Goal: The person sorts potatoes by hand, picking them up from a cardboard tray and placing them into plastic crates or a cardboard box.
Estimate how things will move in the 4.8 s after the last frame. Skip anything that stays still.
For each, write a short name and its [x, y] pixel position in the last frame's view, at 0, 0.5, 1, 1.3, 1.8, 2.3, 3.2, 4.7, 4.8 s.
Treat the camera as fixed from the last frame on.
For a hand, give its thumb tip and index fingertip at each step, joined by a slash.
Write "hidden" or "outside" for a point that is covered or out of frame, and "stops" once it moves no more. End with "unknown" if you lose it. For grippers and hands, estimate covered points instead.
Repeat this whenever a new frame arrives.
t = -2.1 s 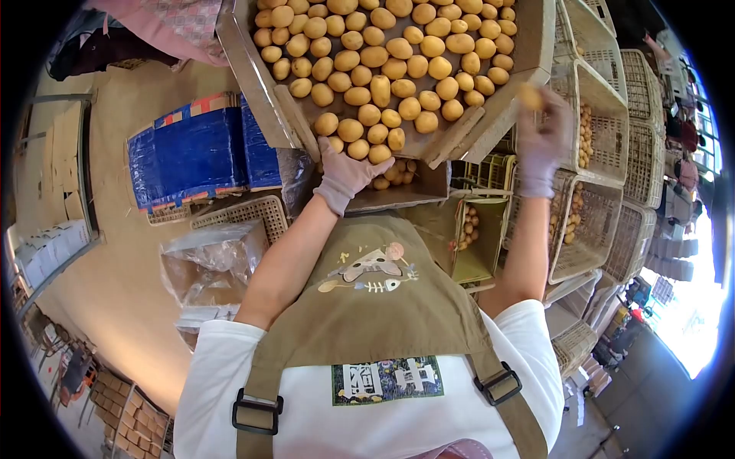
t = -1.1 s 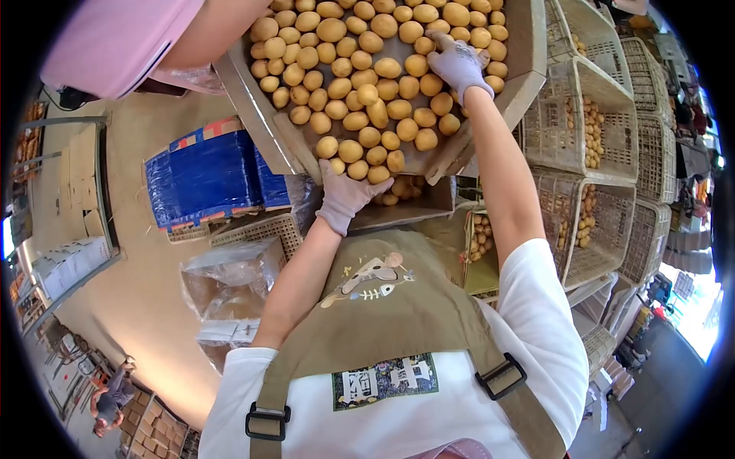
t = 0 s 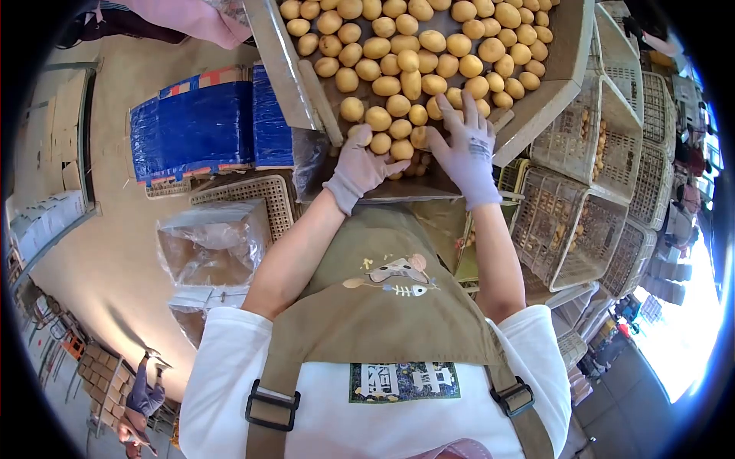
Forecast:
long yellow potato: [411, 84] [411, 84] [388, 93] [421, 112] [571, 261] hidden hidden hidden hidden
left hand: [364, 123]/[390, 118] [358, 121]/[385, 117] [351, 110]/[396, 112] [338, 111]/[399, 108] [353, 108]/[391, 111] [346, 112]/[393, 119] [348, 116]/[391, 118] [366, 114]/[401, 115] [373, 126]/[393, 111]
right hand: [433, 129]/[442, 97] [407, 155]/[402, 125] [383, 117]/[382, 91] [427, 116]/[429, 95] [585, 275]/[584, 263] [417, 124]/[421, 111] [586, 189]/[582, 180] [561, 205]/[562, 190] [485, 181]/[496, 160]

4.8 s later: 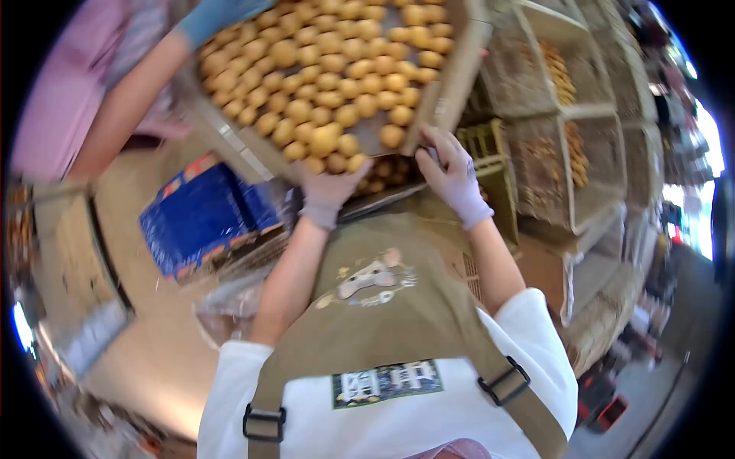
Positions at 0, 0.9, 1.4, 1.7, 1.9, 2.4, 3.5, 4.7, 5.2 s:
round yellow potato: hidden [360, 155] [603, 263] hidden hidden hidden hidden hidden hidden
oval yellow potato: hidden hidden hidden hidden hidden hidden hidden [304, 58] [558, 169]
left hand: [313, 154]/[331, 134] [361, 160]/[330, 139] [298, 151]/[336, 136] [327, 160]/[340, 144] [315, 159]/[333, 150] [304, 156]/[332, 148] [317, 155]/[333, 147] [287, 154]/[325, 140] [305, 151]/[334, 139]
right hand: [425, 153]/[427, 129] [358, 166]/[353, 138] [589, 214]/[584, 212] [399, 157]/[396, 134] [366, 140]/[368, 119] [346, 146]/[343, 134] [356, 128]/[355, 113] [287, 91]/[284, 62] [576, 179]/[564, 164]

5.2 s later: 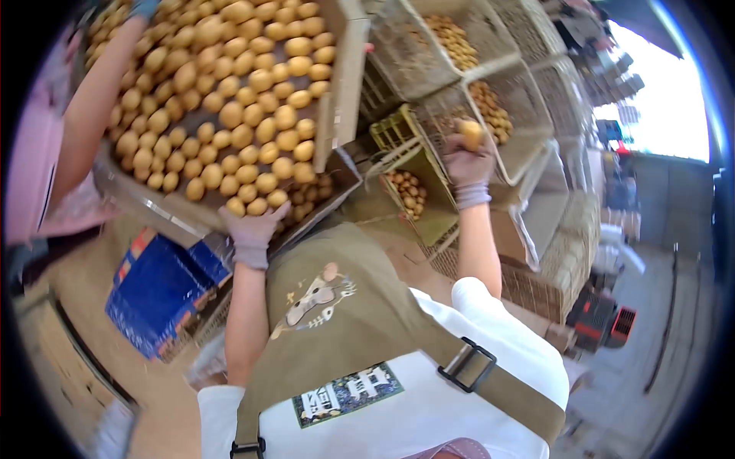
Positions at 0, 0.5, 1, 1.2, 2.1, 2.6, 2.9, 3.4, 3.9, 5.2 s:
right hand: [490, 136]/[475, 126] [310, 113]/[307, 95] [188, 142]/[181, 131] [225, 131]/[210, 118] [250, 124]/[242, 109] [324, 132]/[316, 113] [254, 150]/[246, 141] [269, 166]/[256, 145] [260, 122]/[253, 102] [277, 119]/[248, 120]

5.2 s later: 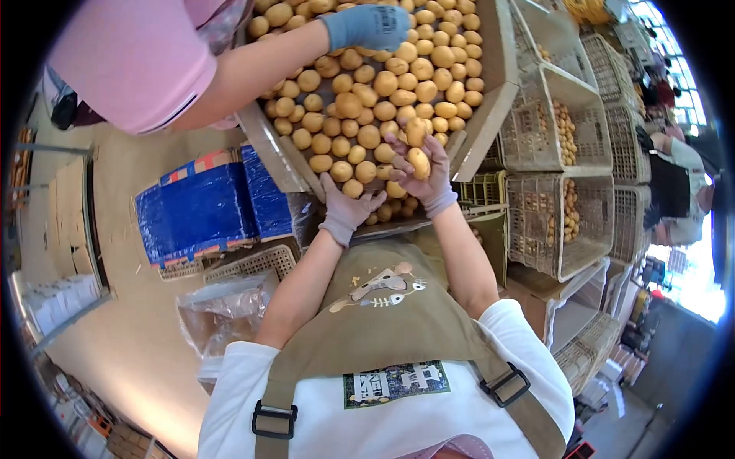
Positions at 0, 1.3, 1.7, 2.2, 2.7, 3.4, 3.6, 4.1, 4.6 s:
oblong yellow potato: hidden hidden hidden [362, 100] [352, 107] [504, 153] [565, 203] [592, 301] hidden
left hand: [321, 170]/[363, 165] [325, 167]/[366, 159] [322, 169]/[364, 160] [346, 178]/[360, 171] [321, 166]/[364, 158] [327, 162]/[372, 176] [318, 164]/[377, 200] [320, 164]/[365, 179] [318, 164]/[366, 190]

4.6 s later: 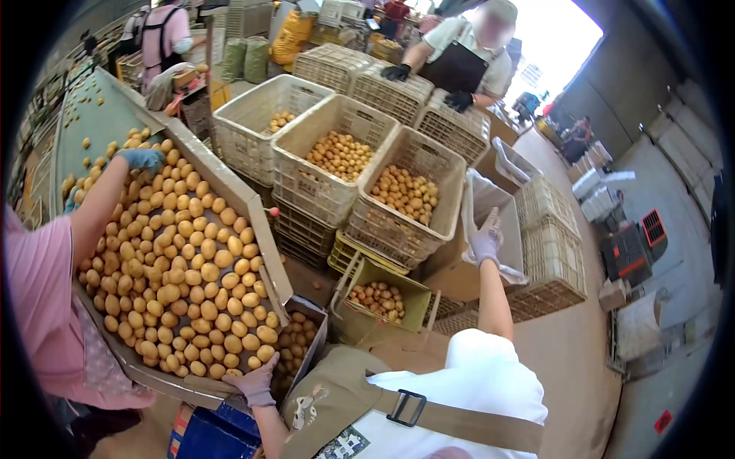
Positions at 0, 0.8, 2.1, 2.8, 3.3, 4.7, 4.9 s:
left hand: [223, 371]/[265, 355] [220, 374]/[238, 346] [219, 374]/[238, 346] [226, 372]/[238, 351] [225, 374]/[237, 345] [223, 373]/[241, 350] [224, 373]/[241, 351]
right hand: [467, 223]/[494, 209] [231, 232]/[221, 232] [264, 325]/[257, 318] [225, 353]/[217, 350] [190, 359]/[185, 354] [296, 224]/[296, 200] [281, 301]/[265, 284]

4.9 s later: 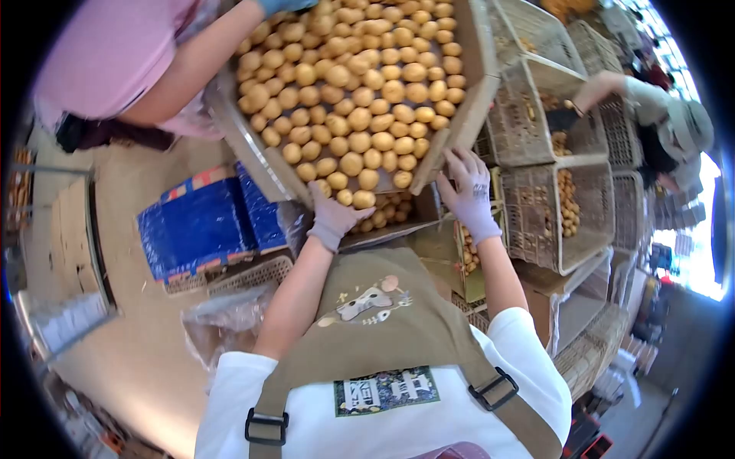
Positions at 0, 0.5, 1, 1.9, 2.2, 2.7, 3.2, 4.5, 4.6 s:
round golden potato: hidden hidden hidden [433, 83] [421, 124] [429, 162] [438, 207] hidden hidden
large yellow potato: hidden hidden [350, 137] [350, 137] [350, 137] [356, 150] [452, 175] hidden hidden
left hand: [312, 177]/[346, 173] [335, 186]/[348, 182] [315, 183]/[341, 178] [310, 182]/[348, 180] [311, 180]/[348, 174] [310, 180]/[349, 175] [361, 189]/[350, 166] [312, 183]/[344, 177] [309, 183]/[348, 176]
right hand: [446, 176]/[452, 150] [383, 170]/[381, 152] [375, 199]/[372, 181] [408, 89]/[416, 70] [433, 115]/[421, 104] [359, 157]/[354, 137] [454, 183]/[436, 151] [370, 159]/[374, 133] [358, 178]/[357, 150]

